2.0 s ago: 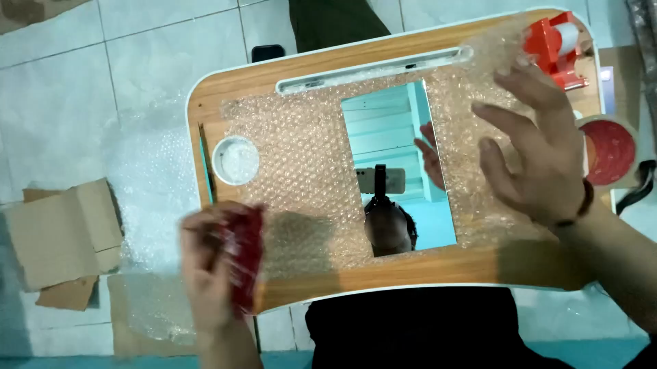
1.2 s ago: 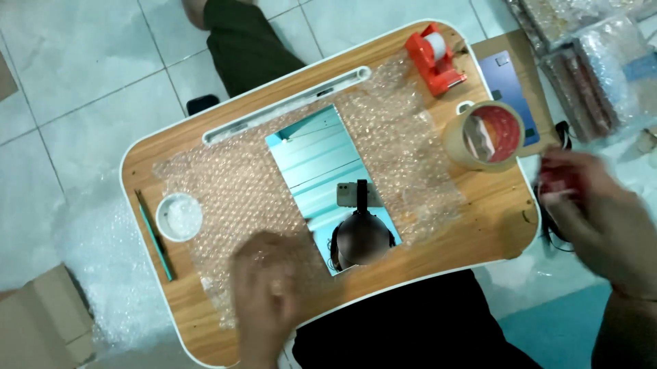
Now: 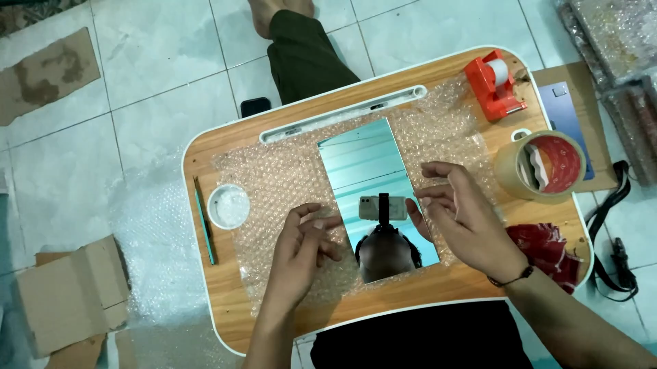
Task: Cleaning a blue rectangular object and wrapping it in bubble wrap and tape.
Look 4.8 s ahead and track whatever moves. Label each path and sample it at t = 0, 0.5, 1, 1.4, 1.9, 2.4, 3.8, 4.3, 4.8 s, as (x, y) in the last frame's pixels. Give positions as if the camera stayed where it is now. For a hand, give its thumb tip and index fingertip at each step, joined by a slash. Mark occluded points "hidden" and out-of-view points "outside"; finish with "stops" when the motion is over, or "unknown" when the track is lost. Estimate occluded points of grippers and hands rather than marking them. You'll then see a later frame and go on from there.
red patterned cloth: (544, 252) (530, 259) (516, 266) (390, 160) (427, 82) (497, 220) (541, 229) stops
rectangular mirror with blue back: (378, 200) (378, 200) (378, 200) (378, 200) (378, 200) (378, 200) (374, 202) (388, 194) (424, 187)
left hand: (318, 225)/(324, 209) (316, 231)/(320, 210) (323, 244)/(318, 213) (325, 246)/(317, 214) (322, 247)/(316, 216) (322, 246)/(314, 213) (314, 216)/(334, 203) (368, 205)/(381, 183) (405, 198)/(415, 175)
right hand: (429, 202)/(427, 171) (457, 231)/(456, 219) (520, 261)/(507, 252) (391, 156)/(385, 150) (456, 69)/(434, 66) (502, 253)/(505, 234) (437, 204)/(434, 182) (433, 217)/(453, 162) (430, 210)/(451, 136)

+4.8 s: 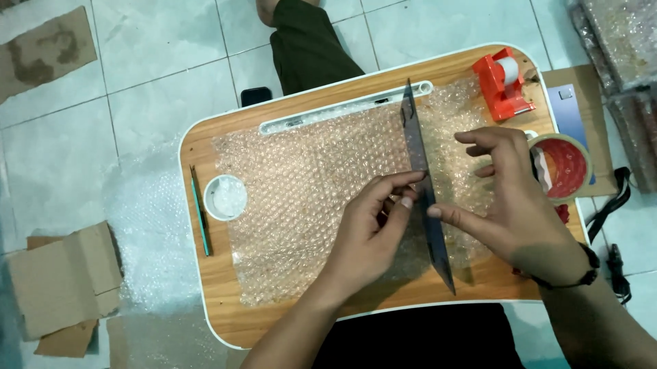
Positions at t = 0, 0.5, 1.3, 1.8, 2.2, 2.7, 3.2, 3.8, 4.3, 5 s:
rectangular mirror with blue back: (427, 188) (432, 188) (434, 195) (434, 215) (432, 228) (422, 235) (415, 239) (416, 238) (456, 244) (440, 231)
bubble wrap sheet: (354, 195) (354, 195) (362, 198) (368, 211) (372, 213) (372, 217) (374, 216) (332, 211) (330, 208) (347, 202)
left hand: (409, 199)/(421, 175) (409, 167)/(401, 165) (423, 107)/(410, 100) (421, 125)/(422, 117) (407, 120)/(423, 124) (386, 116)/(419, 133) (397, 132)/(415, 134) (332, 167)/(334, 130) (355, 241)/(328, 178) (462, 312)/(377, 177)
right hand: (434, 212)/(460, 137) (448, 212)/(470, 132) (441, 221)/(461, 133) (437, 244)/(457, 144) (432, 255)/(451, 148) (420, 267)/(439, 141) (408, 263)/(439, 138) (437, 278)/(440, 133) (454, 277)/(429, 166) (471, 289)/(482, 149)

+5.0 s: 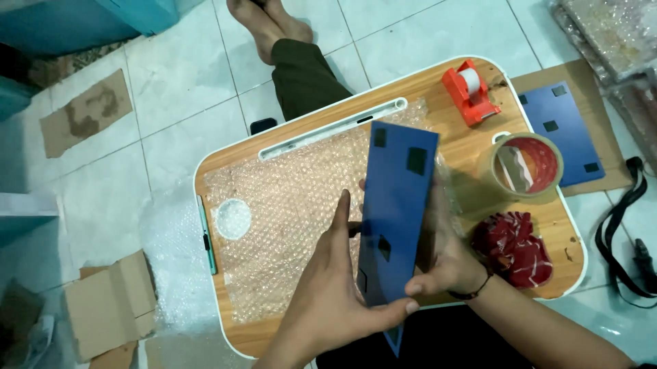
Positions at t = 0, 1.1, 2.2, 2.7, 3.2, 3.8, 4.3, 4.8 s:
rectangular mirror with blue back: (393, 234) (348, 218) (358, 216) (360, 212) (368, 210) (374, 212) stops
left hand: (413, 305)/(338, 192) (391, 240)/(324, 195) (403, 233)/(343, 189) (410, 228)/(345, 185) (412, 230)/(354, 186) (370, 257)/(321, 201) (365, 281)/(335, 212) (355, 281)/(338, 211)
right hand: (412, 282)/(422, 159) (409, 272)/(400, 239) (429, 248)/(424, 224) (429, 261)/(412, 226) (429, 266)/(430, 231) (435, 232)/(458, 178) (430, 224)/(450, 169) (436, 218)/(447, 168)

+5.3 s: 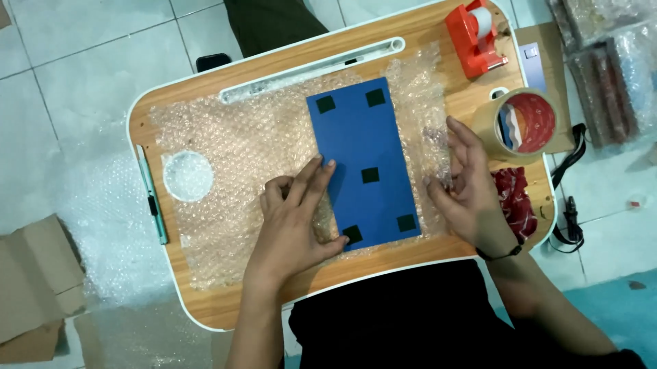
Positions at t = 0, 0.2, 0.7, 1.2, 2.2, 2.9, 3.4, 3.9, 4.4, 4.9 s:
bubble wrap sheet: (306, 172) (303, 172) (291, 182) (289, 179) (288, 182) (288, 181) (297, 185) (296, 183) (286, 183) (286, 184)
green utility knife: (152, 196) (152, 196) (152, 196) (152, 196) (152, 196) (152, 196) (150, 202) (150, 171) stops
left hand: (349, 241)/(332, 164) (350, 243)/(332, 165) (346, 244)/(329, 167) (301, 238)/(264, 179) (417, 247)/(387, 190) (353, 234)/(335, 194) (152, 228)/(128, 210) (153, 204)/(133, 180) (353, 246)/(341, 242) (380, 248)/(367, 249)
right hand: (430, 180)/(450, 122) (418, 185)/(440, 123) (364, 202)/(361, 148) (381, 216)/(367, 160) (408, 228)/(390, 187) (403, 239)/(379, 173) (397, 230)/(371, 177) (395, 230)/(367, 179) (390, 237)/(371, 189) (510, 180)/(513, 143)

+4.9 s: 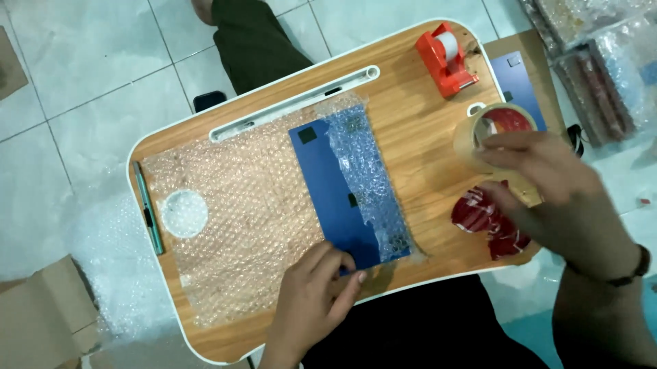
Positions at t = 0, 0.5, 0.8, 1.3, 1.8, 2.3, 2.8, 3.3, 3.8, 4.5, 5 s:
red tape dispenser: (446, 59) (446, 59) (443, 55) (335, 191) (256, 236) (257, 239) (258, 236) (255, 241) stops
left hand: (362, 269)/(350, 270) (364, 239)/(354, 218) (348, 225)/(338, 205) (312, 224)/(277, 175) (243, 266)/(225, 240) (242, 266)/(226, 243) (241, 266)/(227, 242) (239, 272)/(225, 250) (236, 267)/(230, 241) stops
right hand: (483, 192)/(480, 156) (469, 98)/(489, 67) (444, 91)/(471, 64) (360, 200)/(347, 171) (257, 223)/(273, 217) (252, 231)/(276, 223) (257, 225)/(278, 220) (260, 228)/(279, 227) (269, 227)/(284, 224) (275, 222)/(276, 221) (277, 226)/(282, 227)

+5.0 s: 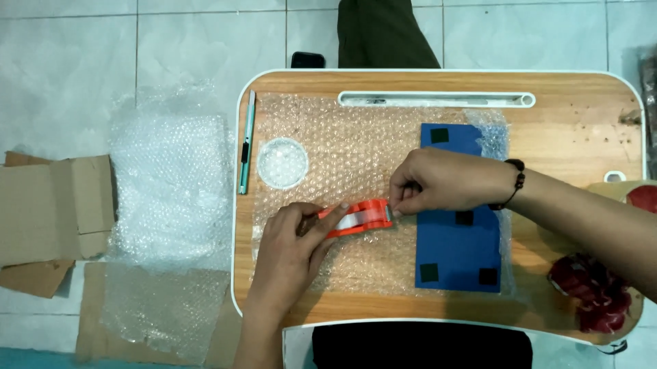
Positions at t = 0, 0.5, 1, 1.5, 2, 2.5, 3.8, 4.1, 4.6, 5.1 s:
red tape dispenser: (357, 217) (356, 217) (355, 218) (356, 218) (357, 218) (356, 217) (357, 219) (355, 219) (362, 220) (637, 99)
left hand: (333, 235)/(344, 206) (332, 235)/(344, 209) (329, 235)/(340, 202) (334, 235)/(331, 194) (334, 234)/(335, 200) (332, 233)/(345, 205) (331, 236)/(332, 194) (334, 237)/(326, 191) (341, 246)/(309, 184) (345, 238)/(314, 179)
right hand: (394, 215)/(396, 217) (395, 211)/(403, 215) (397, 198)/(390, 184) (360, 215)/(331, 167) (392, 211)/(358, 162) (390, 212)/(352, 165) (397, 190)/(360, 134) (372, 211)/(343, 161) (383, 221)/(341, 198) (638, 135)/outside

